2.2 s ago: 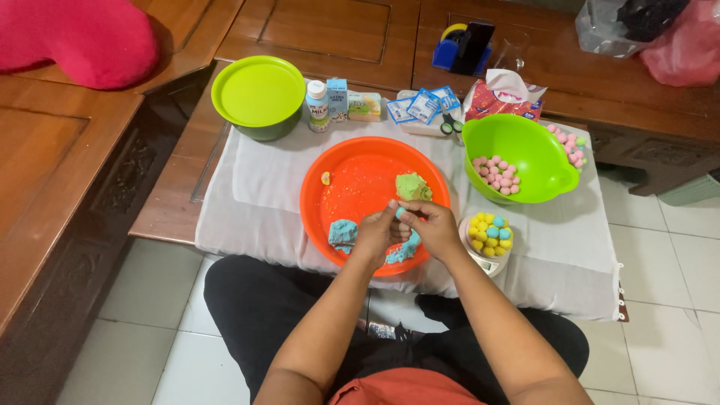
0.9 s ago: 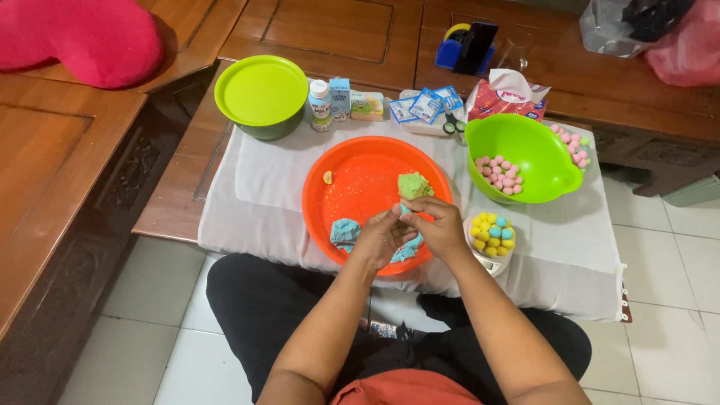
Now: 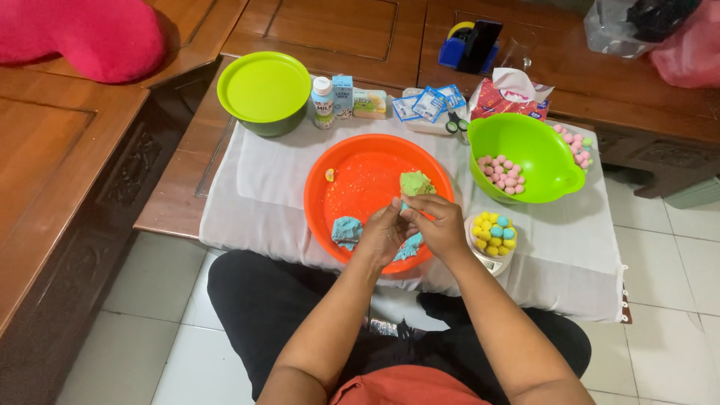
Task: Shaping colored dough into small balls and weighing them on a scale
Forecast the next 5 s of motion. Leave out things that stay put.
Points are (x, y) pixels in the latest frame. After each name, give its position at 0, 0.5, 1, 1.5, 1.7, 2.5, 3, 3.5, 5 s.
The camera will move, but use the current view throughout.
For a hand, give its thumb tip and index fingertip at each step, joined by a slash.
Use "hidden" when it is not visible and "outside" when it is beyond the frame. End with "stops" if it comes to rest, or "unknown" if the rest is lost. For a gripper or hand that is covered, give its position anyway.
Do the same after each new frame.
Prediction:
small blue dough ball: (403, 206) (407, 207) (404, 212) (406, 206) (405, 207) (436, 212) (519, 217) hidden hidden
left hand: (396, 197)/(404, 210) (395, 192)/(408, 208) (399, 195)/(405, 211) (395, 193)/(407, 210) (397, 190)/(408, 208) (396, 202)/(403, 212) (486, 262)/(486, 260) (491, 269)/(491, 262) (448, 219)/(446, 216)
right hand: (402, 212)/(404, 201) (404, 213)/(407, 194) (407, 216)/(407, 206) (404, 210)/(406, 198) (403, 212)/(406, 197) (434, 221)/(435, 205) (520, 226)/(522, 204) (514, 223)/(509, 207) (541, 232)/(552, 212)

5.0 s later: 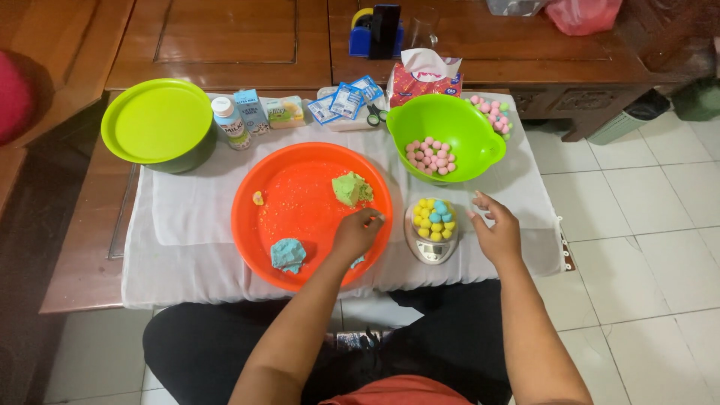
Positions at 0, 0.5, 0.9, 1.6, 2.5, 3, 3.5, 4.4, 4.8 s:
white digital kitchen scale: (432, 234) (432, 234) (435, 237) (438, 234) (459, 229) (460, 180) (457, 163) (439, 222) (437, 219)
bunch of yellow and blue dough balls: (433, 219) (433, 219) (437, 220) (439, 220) (458, 209) (458, 162) (444, 130) (432, 143) (432, 143)
left hand: (381, 222)/(381, 218) (349, 223)/(347, 224) (421, 196)/(411, 214) (427, 180)/(422, 212) (438, 175)/(433, 200) (438, 121)/(431, 144) (431, 101)/(434, 129) (423, 186)/(423, 209) (417, 182)/(417, 204)
right hand: (471, 215)/(476, 193) (475, 225)/(480, 204) (484, 202)/(472, 215) (479, 189)/(464, 210) (512, 179)/(481, 198) (508, 129)/(479, 157) (501, 114)/(477, 146) (475, 189)/(459, 205) (473, 185)/(457, 201)

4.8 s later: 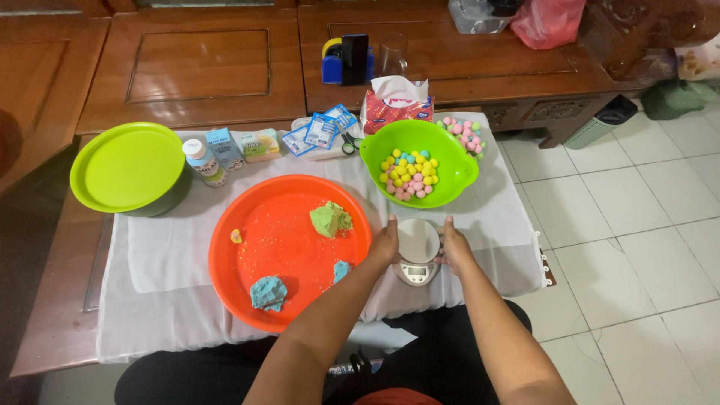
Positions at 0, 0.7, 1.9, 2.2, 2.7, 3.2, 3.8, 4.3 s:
white digital kitchen scale: (416, 252) (403, 265) stops
crumbly strip of blue dough: (340, 272) (340, 272) (325, 296) (327, 295) (328, 293) (325, 293) (324, 293) (319, 289)
left hand: (392, 217)/(395, 237) (288, 253)/(302, 263) (301, 262)/(313, 280) (310, 265)/(315, 290) (316, 280)/(311, 295) (308, 268)/(313, 270) (316, 272)/(318, 277) (303, 270)/(315, 270)
right hand: (449, 215)/(435, 230) (349, 277)/(345, 260) (318, 293)/(315, 282) (334, 283)/(332, 273) (333, 275)/(335, 271) (321, 276)/(335, 281) (317, 266)/(320, 254) (322, 266)/(325, 250)

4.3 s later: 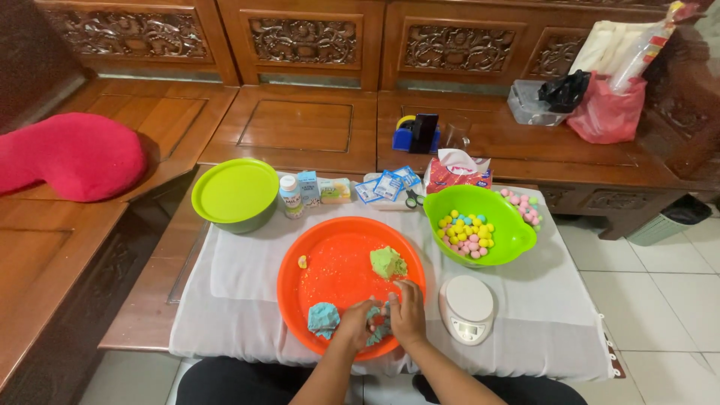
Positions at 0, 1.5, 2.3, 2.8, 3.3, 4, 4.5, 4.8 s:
right hand: (391, 295)/(395, 281) (394, 299)/(397, 292) (382, 318)/(378, 309) (381, 314)/(383, 305) (390, 317)/(389, 312) (386, 312)/(387, 311) (392, 306)/(392, 308) (392, 302)/(392, 304)

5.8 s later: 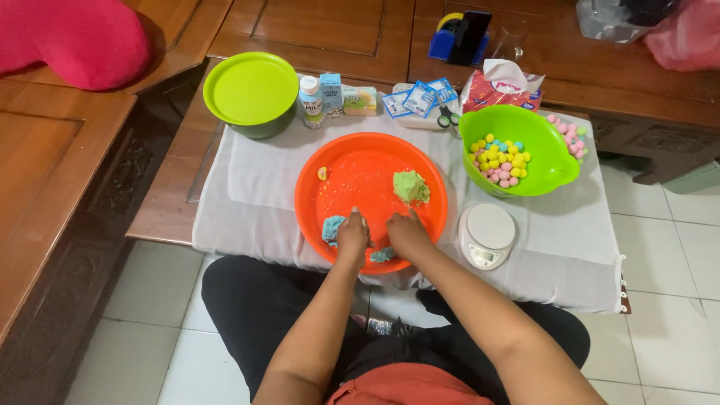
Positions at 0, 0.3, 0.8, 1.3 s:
crumbly strip of blue dough: (384, 254) (379, 255) (376, 258) (404, 232)
right hand: (394, 231)/(391, 228) (386, 237)/(384, 235) (378, 254)/(387, 255) (363, 255)/(378, 256)

